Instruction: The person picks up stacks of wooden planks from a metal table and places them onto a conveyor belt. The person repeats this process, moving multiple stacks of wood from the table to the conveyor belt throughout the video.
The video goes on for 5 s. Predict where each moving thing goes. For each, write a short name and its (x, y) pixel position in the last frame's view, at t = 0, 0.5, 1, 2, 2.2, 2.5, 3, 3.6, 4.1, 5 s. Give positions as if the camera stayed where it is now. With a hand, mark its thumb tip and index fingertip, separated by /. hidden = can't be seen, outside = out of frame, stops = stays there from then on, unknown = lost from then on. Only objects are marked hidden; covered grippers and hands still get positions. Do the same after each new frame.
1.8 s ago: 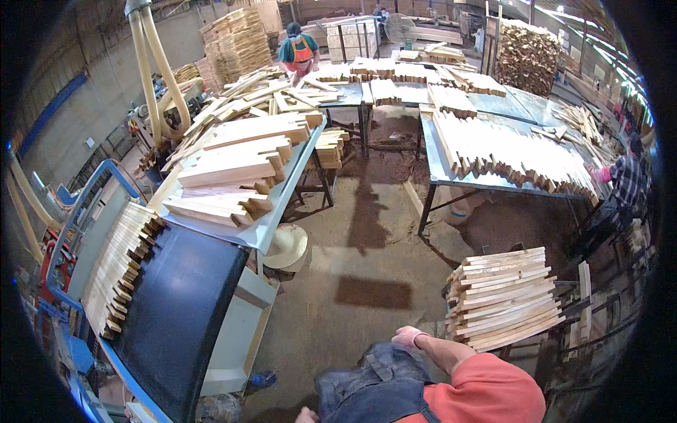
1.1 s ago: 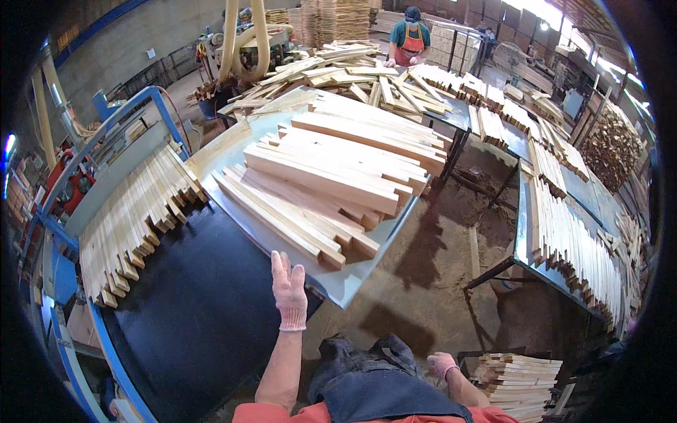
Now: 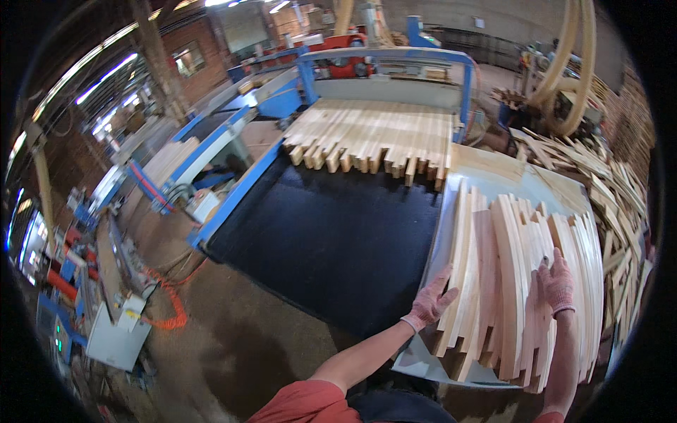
left hand: (456, 290)/(449, 266) (478, 282)/(470, 260) (483, 278)/(477, 257) (477, 279)/(472, 259) stops
right hand: (543, 267)/(557, 249) (554, 222)/(562, 213) (558, 218)/(565, 209) (555, 221)/(562, 211) stops

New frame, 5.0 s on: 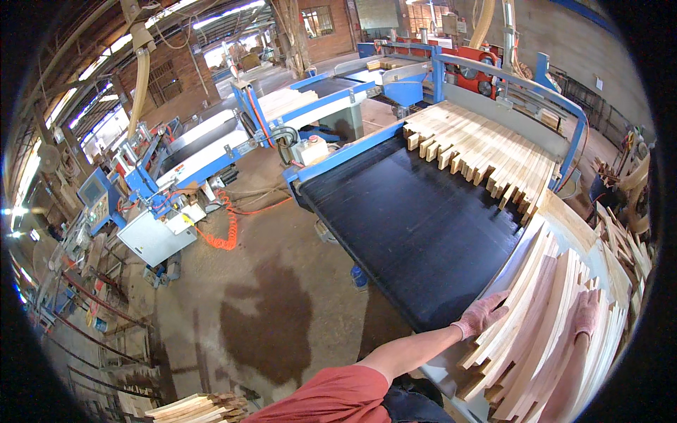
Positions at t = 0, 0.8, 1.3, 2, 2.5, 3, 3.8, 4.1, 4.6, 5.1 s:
left hand: (507, 308)/(509, 293) (503, 309)/(506, 292) (495, 308)/(498, 292) (478, 299)/(482, 282) (474, 285)/(479, 270) (474, 285)/(478, 272) (483, 300)/(485, 283) (486, 303)/(489, 286) (491, 303)/(493, 286) (493, 305)/(495, 288)
right hand: (586, 294)/(595, 289) (585, 293)/(595, 289) (578, 293)/(584, 290) (565, 284)/(572, 287) (562, 272)/(572, 273) (562, 273)/(572, 273) (568, 284)/(577, 283) (570, 287)/(580, 286) (574, 288)/(585, 285) (575, 290)/(585, 287)

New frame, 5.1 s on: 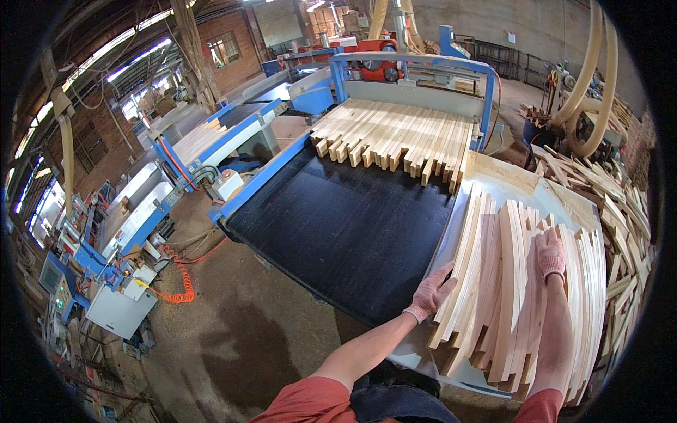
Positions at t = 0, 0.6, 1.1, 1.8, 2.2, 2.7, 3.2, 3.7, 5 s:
small bundle of wooden planks: (526, 294) (526, 294) (543, 282) (529, 287) (510, 267) (391, 231) (284, 191) (268, 193) (258, 174)
small bundle of wooden planks: (582, 301) (582, 301) (582, 301) (582, 301) (582, 301) (582, 301) (582, 301) (582, 301) (564, 267)
left hand: (454, 281)/(452, 264) (415, 269)/(416, 255) (450, 276)/(447, 250) (512, 307)/(482, 278) (500, 305)/(481, 264) (406, 268)/(390, 231) (296, 223)/(298, 202) (271, 209)/(275, 197) (486, 283)/(485, 256)
right hand: (541, 236)/(551, 228) (515, 225)/(522, 227) (523, 243)/(530, 247) (529, 290)/(537, 305) (522, 285)/(531, 299) (436, 253)/(451, 265) (322, 219)/(341, 229) (286, 209)/(307, 213) (560, 258)/(578, 262)

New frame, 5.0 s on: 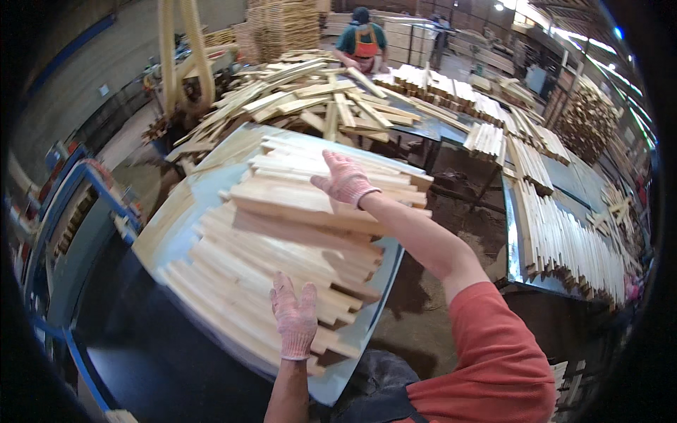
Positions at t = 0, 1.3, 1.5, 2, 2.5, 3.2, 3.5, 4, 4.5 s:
small bundle of wooden planks: (328, 192) (240, 352) (230, 398) outside outside stops
wide layer of wooden planks: (286, 264) (286, 264) (286, 264) (286, 264) (286, 264) (297, 256) (311, 253) (259, 337) (246, 353)
narrow stack of wooden planks: hidden hidden hidden hidden hidden (351, 173) (355, 176) (318, 252) (290, 284)
left hand: (310, 289)/(279, 277) (246, 377)/(202, 363) (236, 416)/(204, 399) outside (225, 395)/(208, 381) (286, 370)/(258, 362) (312, 343)/(268, 350) (257, 418)/(220, 416) (232, 404)/(200, 397)
right hand: (312, 181)/(327, 154) (233, 339)/(258, 316) (229, 389)/(247, 367) outside (218, 325)/(216, 302) (374, 152)/(380, 147) (385, 134)/(398, 142) (338, 220)/(359, 217) (286, 286)/(302, 263)

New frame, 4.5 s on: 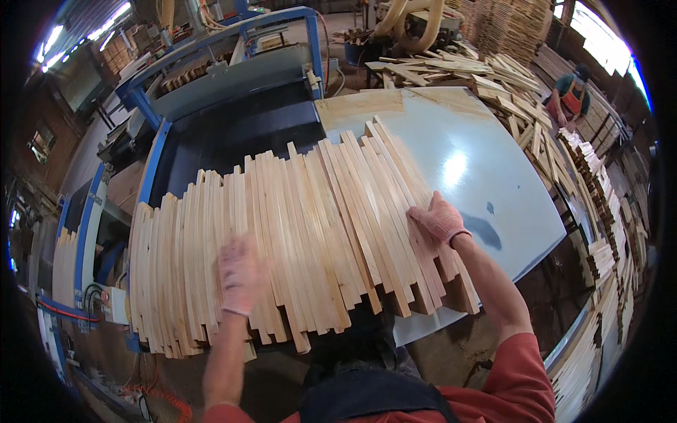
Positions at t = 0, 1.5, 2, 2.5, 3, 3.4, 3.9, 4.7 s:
wide layer of wooden planks: (333, 233) (286, 244) (243, 133) stops
narrow stack of wooden planks: (413, 211) (426, 210) stops
left hand: (266, 264)/(242, 237) (312, 265)/(291, 233) (137, 302)/(115, 296) (118, 305)/(99, 298) (251, 378)/(254, 373) (273, 384)/(271, 388) (286, 325)/(277, 326) (410, 283)/(394, 279)
right hand: (409, 210)/(430, 205) (359, 214)/(360, 187) (394, 228)/(402, 212) (362, 220)/(367, 217) (379, 227)/(372, 231) (374, 273)/(378, 261) (364, 338)/(362, 328) (433, 364)/(424, 368)

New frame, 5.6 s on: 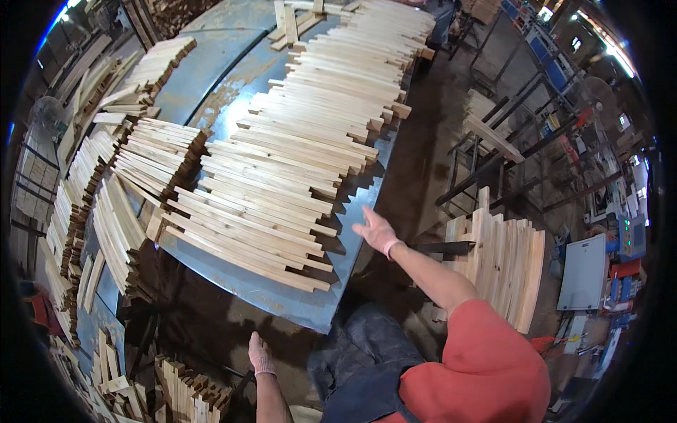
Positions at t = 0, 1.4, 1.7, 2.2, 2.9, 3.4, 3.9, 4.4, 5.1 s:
wide batch of knotty wooden planks: (259, 211) (279, 226) (309, 250) (324, 274) (273, 421) outside outside outside outside
left hand: (252, 333)/(257, 333) (241, 289)/(252, 283) (289, 314)/(294, 304) (319, 335)/(314, 320) outside outside outside outside outside
right hand: (354, 227)/(364, 208) (325, 162)/(322, 156) (357, 191)/(354, 194) (380, 188)/(386, 185) (227, 357)/(234, 342) outside outside outside outside

